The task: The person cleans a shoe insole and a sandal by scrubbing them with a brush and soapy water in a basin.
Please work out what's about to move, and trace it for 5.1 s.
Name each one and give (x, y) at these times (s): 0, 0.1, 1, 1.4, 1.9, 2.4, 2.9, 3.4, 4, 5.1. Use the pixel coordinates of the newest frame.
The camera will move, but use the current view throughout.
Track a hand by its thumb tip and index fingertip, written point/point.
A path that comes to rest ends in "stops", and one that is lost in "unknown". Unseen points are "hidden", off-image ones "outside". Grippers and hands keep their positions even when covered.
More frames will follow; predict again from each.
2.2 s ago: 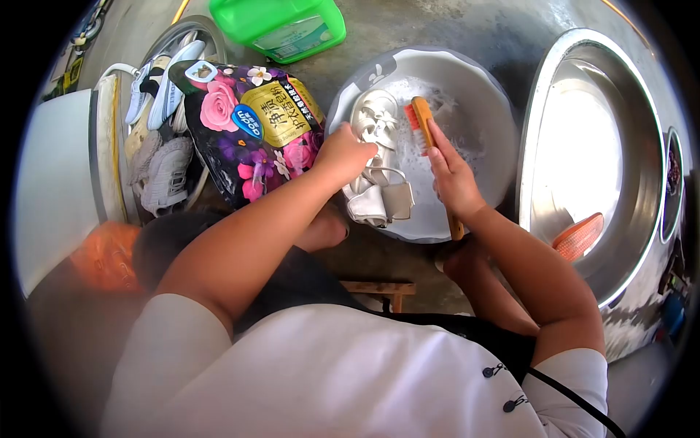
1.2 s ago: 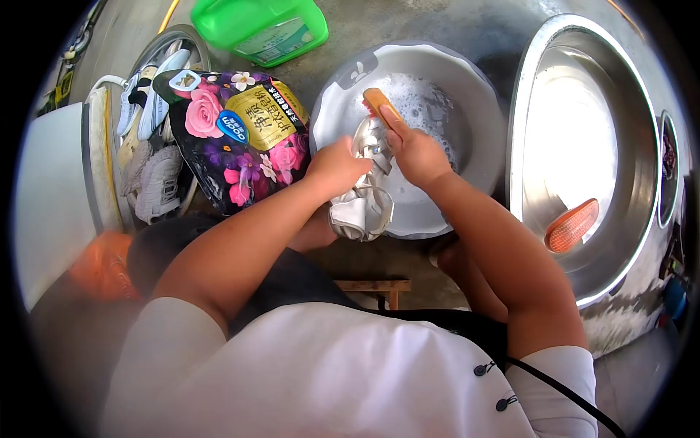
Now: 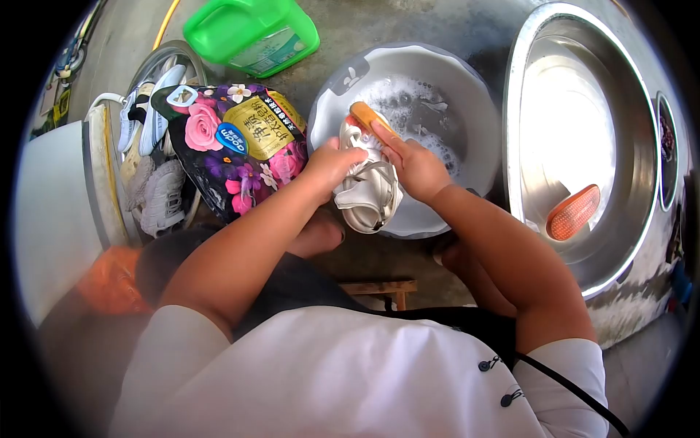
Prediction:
white strappy sandal: (366, 175) (359, 167) (369, 175) (367, 173) (366, 190) (376, 184) (376, 189) (378, 186) (384, 166) (355, 155)
wooden scrub brush with red and white bristles: (390, 140) (383, 134) (404, 153) (405, 149) (384, 142) (424, 135) (428, 132) (410, 127) (434, 138) (426, 127)
left hand: (364, 150)/(356, 145) (358, 147)/(352, 142) (366, 156)/(360, 148) (366, 150)/(360, 142) (368, 168)/(357, 156) (376, 175)/(362, 155) (388, 174)/(376, 147) (378, 176)/(374, 140) (377, 163)/(380, 121) (364, 137)/(370, 120)
right hand: (387, 154)/(377, 125) (381, 141)/(376, 113) (393, 147)/(390, 120) (399, 142)/(398, 116) (385, 153)/(373, 129) (406, 108)/(420, 89) (429, 110)/(429, 97) (397, 128)/(395, 105) (420, 117)/(422, 100) (417, 117)/(414, 95)

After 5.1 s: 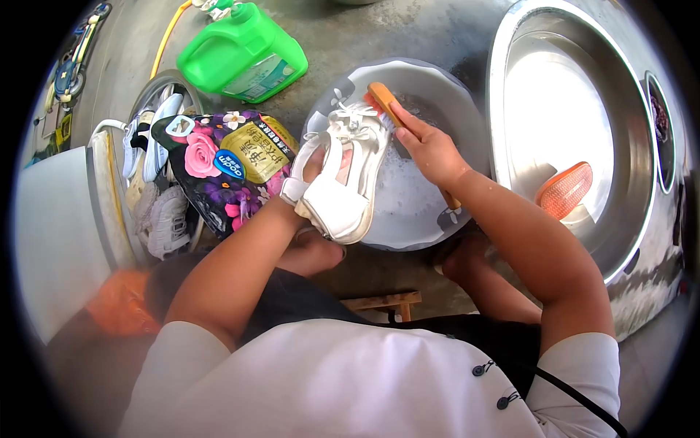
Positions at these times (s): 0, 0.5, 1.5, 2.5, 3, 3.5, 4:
white strappy sandal: (345, 173) (365, 193) (369, 200) (360, 222) (365, 189) (367, 202) (366, 193)
wooden scrub brush with red and white bristles: (410, 140) (416, 132) (405, 150) (375, 160) (412, 145) (396, 141) (423, 136)
left hand: (351, 156)/(357, 139) (372, 171)/(371, 157) (364, 179)/(361, 166) (362, 187)/(353, 173) (350, 179)/(336, 159) (356, 180)/(349, 159) (352, 210)/(348, 186)
right hand: (400, 131)/(396, 110) (407, 128)/(402, 106) (393, 134)/(388, 114) (370, 163)/(358, 139) (402, 137)/(396, 117) (388, 145)/(382, 119) (408, 136)/(417, 114)

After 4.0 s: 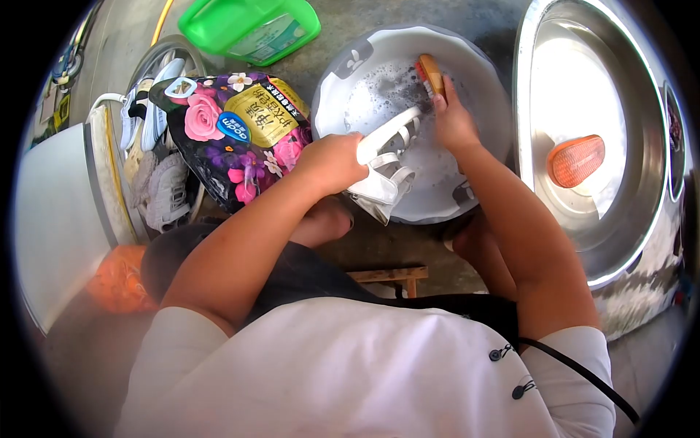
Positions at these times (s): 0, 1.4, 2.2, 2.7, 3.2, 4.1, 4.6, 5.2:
white strappy sandal: (382, 161) (356, 114) (353, 117) (362, 101) (342, 114) (357, 117) (363, 139) (388, 162)
wooden scrub brush with red and white bristles: (443, 106) (383, 113) (367, 111) (431, 132) (425, 144) (414, 119) (428, 151) (434, 151)
left hand: (366, 178)/(362, 152) (345, 97)/(329, 75) (338, 94)/(323, 77) (358, 116)/(368, 67) (334, 113)/(309, 64) (346, 127)/(370, 81) (369, 181)/(351, 131) (414, 192)/(391, 164)
right hand: (428, 105)/(438, 83) (381, 109)/(375, 74) (365, 118)/(357, 80) (420, 106)/(419, 93) (414, 132)/(416, 117) (408, 121)/(402, 97) (420, 130)/(414, 117) (418, 150)/(409, 117)

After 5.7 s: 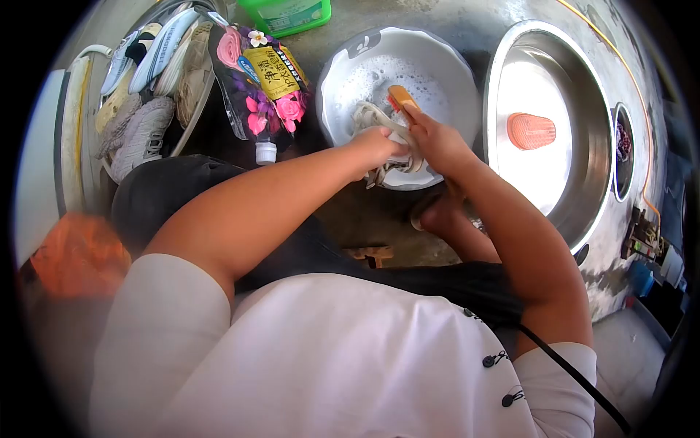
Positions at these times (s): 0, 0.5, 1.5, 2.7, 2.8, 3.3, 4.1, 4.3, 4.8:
white strappy sandal: (390, 137) (388, 145) (390, 151) (392, 127) (393, 114) (380, 107) (370, 121) (367, 119) (369, 108)
wooden scrub brush with red and white bristles: (422, 127) (410, 133) (413, 142) (423, 140) (422, 140) (417, 131) (402, 108) (382, 105) (381, 114)
left hand: (406, 148)/(402, 145) (397, 156)/(397, 160) (400, 161)/(401, 169) (399, 139)/(389, 131) (381, 122)/(359, 97) (382, 119)/(383, 128) (369, 121)/(367, 130) (366, 121)/(368, 131) (367, 117)/(361, 124)
right hand: (412, 136)/(405, 111) (402, 139)/(392, 120) (416, 155)/(400, 129) (403, 139)/(410, 119) (413, 125)/(420, 106) (409, 109)/(420, 101) (396, 110)/(391, 95) (380, 112)/(372, 91) (387, 114)/(379, 92)

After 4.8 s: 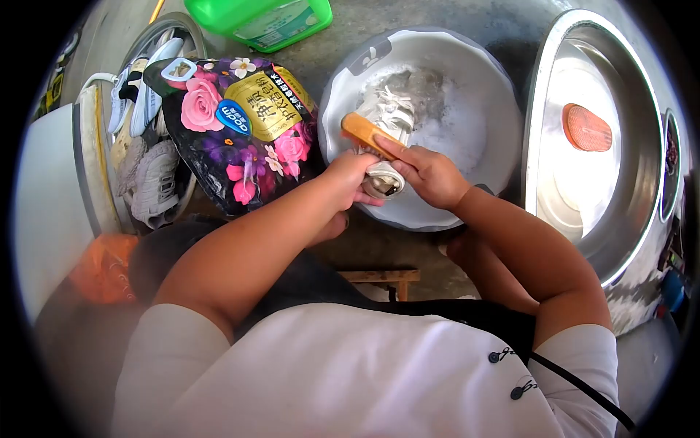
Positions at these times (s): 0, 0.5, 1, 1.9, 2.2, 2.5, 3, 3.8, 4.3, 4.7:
white strappy sandal: (384, 137) (385, 151) (385, 145) (381, 131) (387, 130) (386, 135) (391, 126) (388, 125) (392, 122) (401, 117)
wooden scrub brush with red and white bristles: (394, 152) (419, 116) (419, 120) (400, 142) (405, 157) (411, 135) (408, 139) (415, 178) (421, 101) (462, 150)
left hand: (381, 151)/(377, 154) (384, 155)/(378, 159) (381, 148)/(380, 152) (366, 148)/(370, 150) (369, 146)/(375, 148) (363, 142)/(365, 137) (368, 138)/(365, 137) (365, 141)/(372, 139) (382, 146)/(386, 140) (375, 141)/(379, 131)
right hand: (401, 151)/(390, 124) (418, 123)/(403, 104) (416, 131)/(408, 108) (403, 156)/(385, 135) (410, 161)/(393, 134) (411, 150)/(397, 126) (407, 154)/(399, 128) (422, 198)/(407, 163) (418, 112)/(410, 85) (457, 134)/(465, 119)

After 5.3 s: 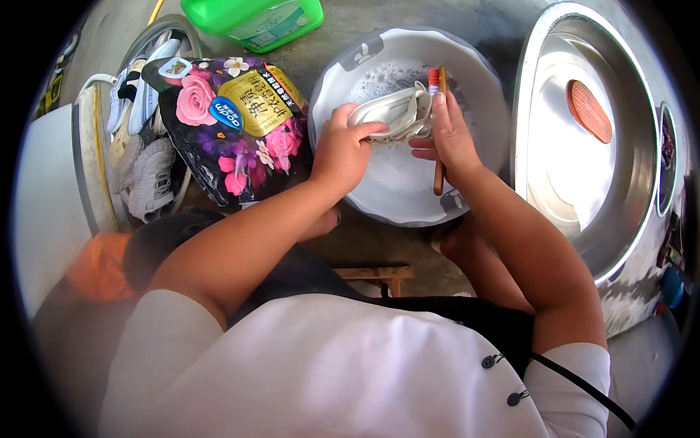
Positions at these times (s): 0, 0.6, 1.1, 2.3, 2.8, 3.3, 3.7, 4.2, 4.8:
white strappy sandal: (390, 115) (391, 117) (378, 119) (381, 119) (376, 122) (381, 120) (376, 128) (384, 126) (382, 143)
wooden scrub brush with red and white bristles: (441, 129) (428, 110) (442, 132) (437, 134) (390, 139) (439, 124) (402, 113) (437, 118) (383, 138)
left hand: (362, 141)/(378, 126) (379, 130)/(378, 129) (368, 138)/(356, 130) (363, 144)/(354, 139) (362, 139)/(357, 141) (363, 143)/(360, 145) (362, 149)/(358, 151) (365, 149)/(362, 152) (365, 149)/(364, 153)
right hand: (434, 98)/(449, 88) (418, 131)/(424, 76) (438, 131)/(437, 104) (434, 123)/(436, 104) (395, 150)/(382, 122) (435, 120)/(434, 98) (409, 136)/(396, 115) (437, 117)/(429, 96) (390, 151)/(373, 128)

